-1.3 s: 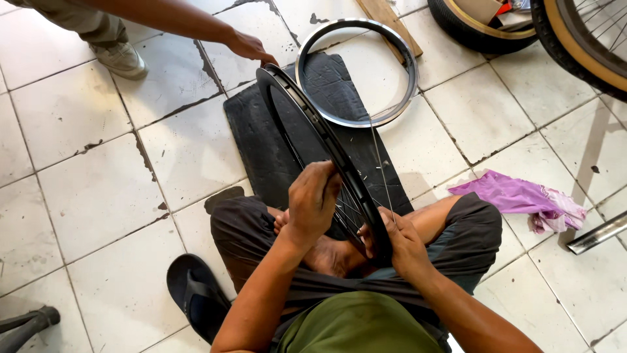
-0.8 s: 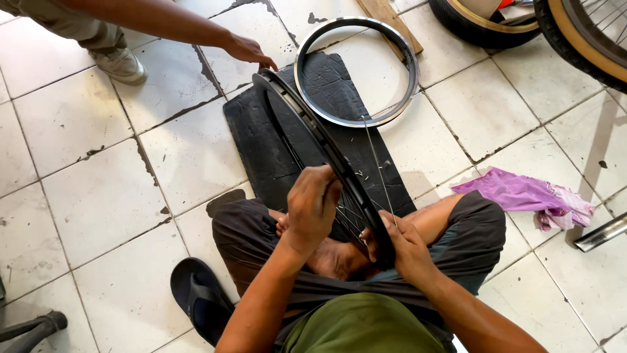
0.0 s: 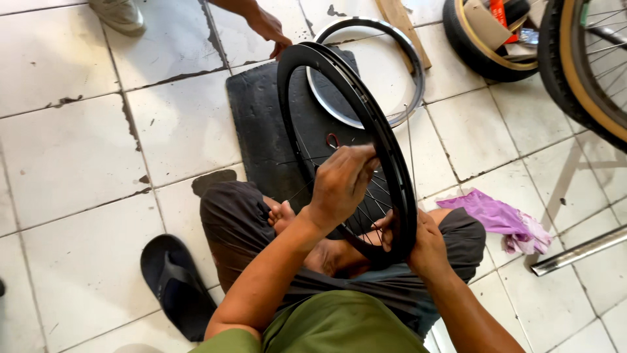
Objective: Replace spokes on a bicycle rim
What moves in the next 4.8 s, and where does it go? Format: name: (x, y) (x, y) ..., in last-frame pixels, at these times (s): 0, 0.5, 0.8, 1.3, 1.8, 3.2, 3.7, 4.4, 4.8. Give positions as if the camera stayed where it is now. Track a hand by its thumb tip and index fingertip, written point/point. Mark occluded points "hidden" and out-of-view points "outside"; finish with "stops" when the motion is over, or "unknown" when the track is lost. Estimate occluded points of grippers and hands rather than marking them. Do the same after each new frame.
black bicycle rim with hub and spokes: (347, 153) (342, 150) (344, 150) (348, 156) (359, 164) (361, 170) (366, 170) (382, 164) (368, 169)
loose silver spoke: (411, 157) (410, 151) (410, 150) (416, 162) (413, 173) (421, 182) (431, 183) hidden hidden
left hand: (378, 158)/(377, 151) (379, 152)/(377, 152) (375, 155)/(380, 151) (388, 166)/(385, 165) (389, 174)/(383, 175) (391, 192)/(406, 176) (393, 196)/(402, 179) (428, 115)/(413, 118) (409, 124)/(410, 130)
right hand: (414, 209)/(383, 221) (417, 206)/(388, 218) (418, 208)/(389, 219) (420, 216)/(390, 224) (406, 219)/(384, 232) (397, 227)/(382, 240) (415, 227)/(391, 224) (386, 188)/(381, 187) (369, 188)/(370, 178)

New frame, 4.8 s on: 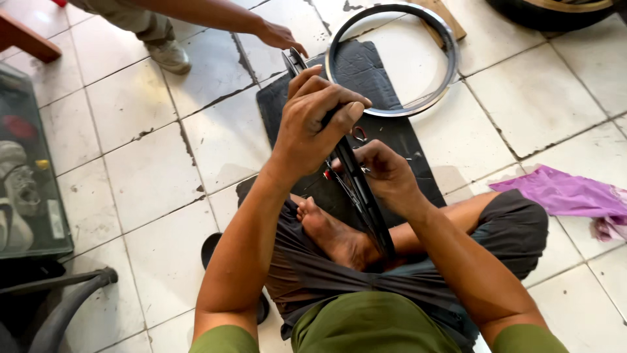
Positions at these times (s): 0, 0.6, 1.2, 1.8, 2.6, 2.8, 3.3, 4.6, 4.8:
black bicycle rim with hub and spokes: (339, 157) (332, 162) (335, 154) (340, 150) (346, 148) (346, 148) (348, 147) (345, 147) (343, 146)
left hand: (357, 107)/(368, 112) (341, 120)/(353, 116) (351, 114)/(365, 110) (359, 109)/(374, 106) (366, 109)/(381, 105) (366, 109)/(381, 105) (367, 109)/(383, 103) (369, 94)/(383, 94) (366, 82)/(382, 89)
right hand: (351, 176)/(354, 166) (337, 184)/(336, 180) (339, 184)/(337, 174) (353, 177)/(352, 176) (352, 180)/(353, 175) (352, 183)/(353, 173) (356, 177)/(349, 174) (361, 169)/(354, 163) (365, 158)/(356, 156)

